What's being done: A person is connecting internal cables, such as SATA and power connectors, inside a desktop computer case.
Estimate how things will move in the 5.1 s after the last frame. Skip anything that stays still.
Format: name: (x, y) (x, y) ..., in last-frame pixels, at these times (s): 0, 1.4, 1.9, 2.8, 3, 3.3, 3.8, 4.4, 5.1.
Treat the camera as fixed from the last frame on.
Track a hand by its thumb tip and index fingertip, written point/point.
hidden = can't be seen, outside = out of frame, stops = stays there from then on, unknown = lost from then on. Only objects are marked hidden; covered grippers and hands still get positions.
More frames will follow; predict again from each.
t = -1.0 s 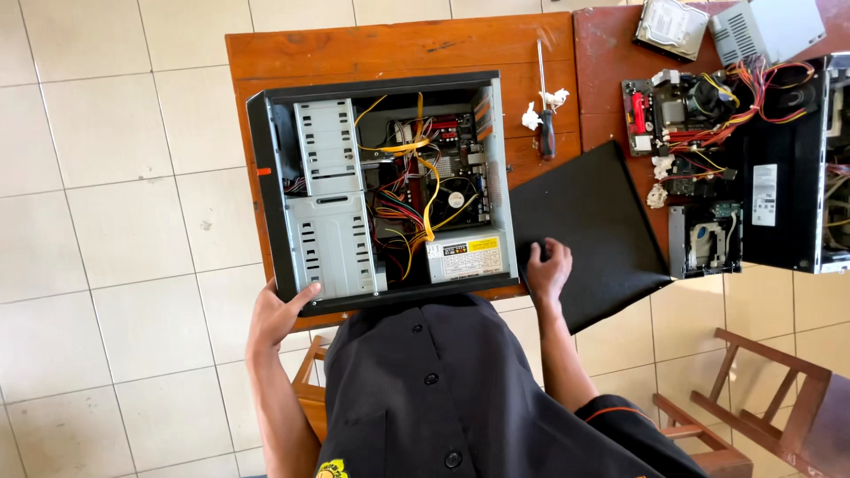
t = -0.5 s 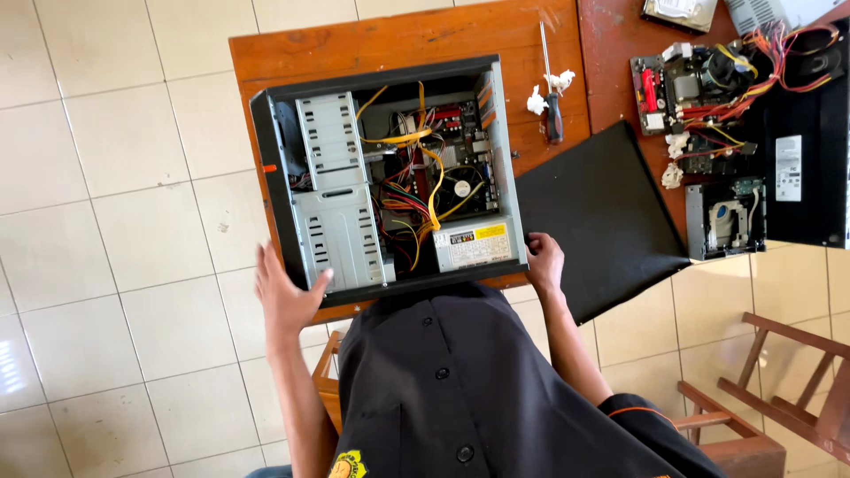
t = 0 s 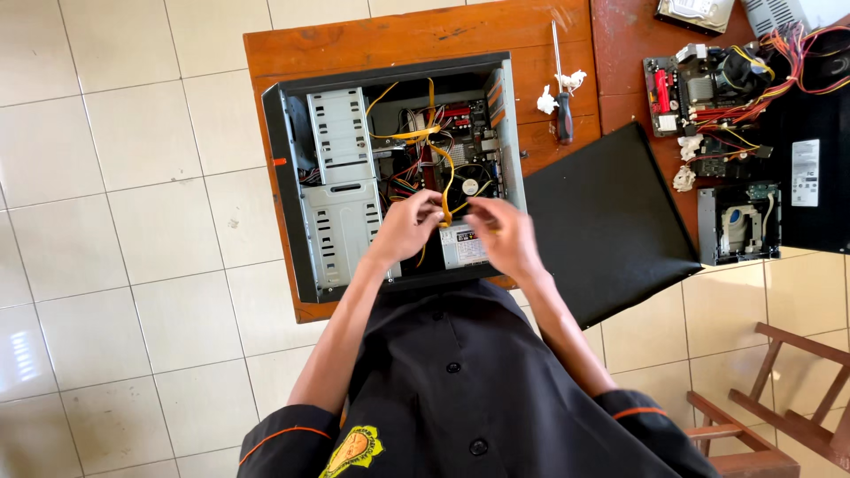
yellow SATA cable: (446, 194) (461, 169) (467, 176) (445, 163) (443, 163) (448, 163) (463, 171) (463, 170) (469, 175)
crumpled white tissue: (546, 101) (546, 101) (546, 101) (546, 101) (546, 101) (546, 101) (550, 126) (555, 161) (545, 115)
left hand: (443, 215)/(445, 201) (457, 203)/(460, 207) (457, 209)/(460, 210) (482, 201)/(470, 187) (485, 205)/(484, 171) (481, 195)/(474, 199) (466, 195)/(447, 214) (512, 210)/(511, 202) (524, 246)/(522, 233)
right hand: (468, 215)/(466, 203) (465, 185)/(461, 199) (483, 210)/(479, 188) (520, 195)/(518, 192) (550, 175)/(556, 166) (565, 138)/(561, 143) (532, 119)/(539, 105) (554, 156)/(547, 156) (556, 120)/(554, 106)

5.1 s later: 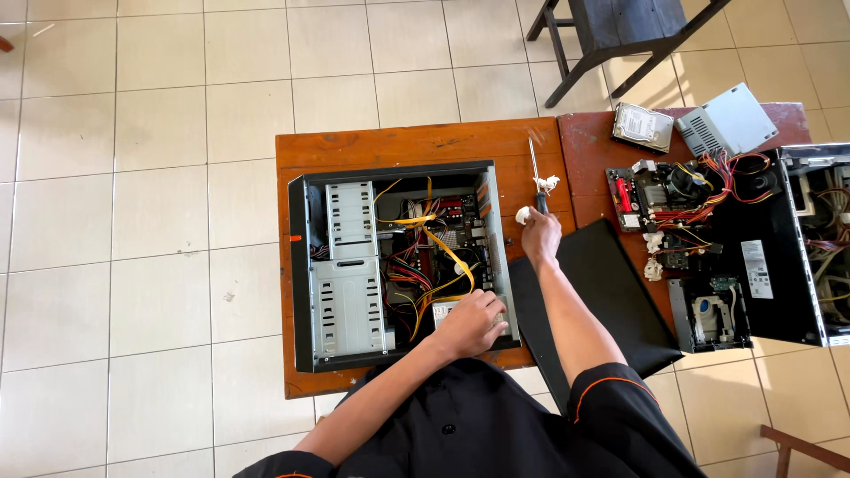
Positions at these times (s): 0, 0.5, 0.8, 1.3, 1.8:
left hand: (505, 326)/(503, 314) (496, 324)/(494, 313) (465, 324)/(463, 305) (470, 334)/(464, 297) (467, 332)/(462, 297)
right hand: (532, 219)/(531, 207) (510, 223)/(515, 235) (508, 228)/(508, 221) (517, 250)/(516, 245) (496, 237)/(497, 236)

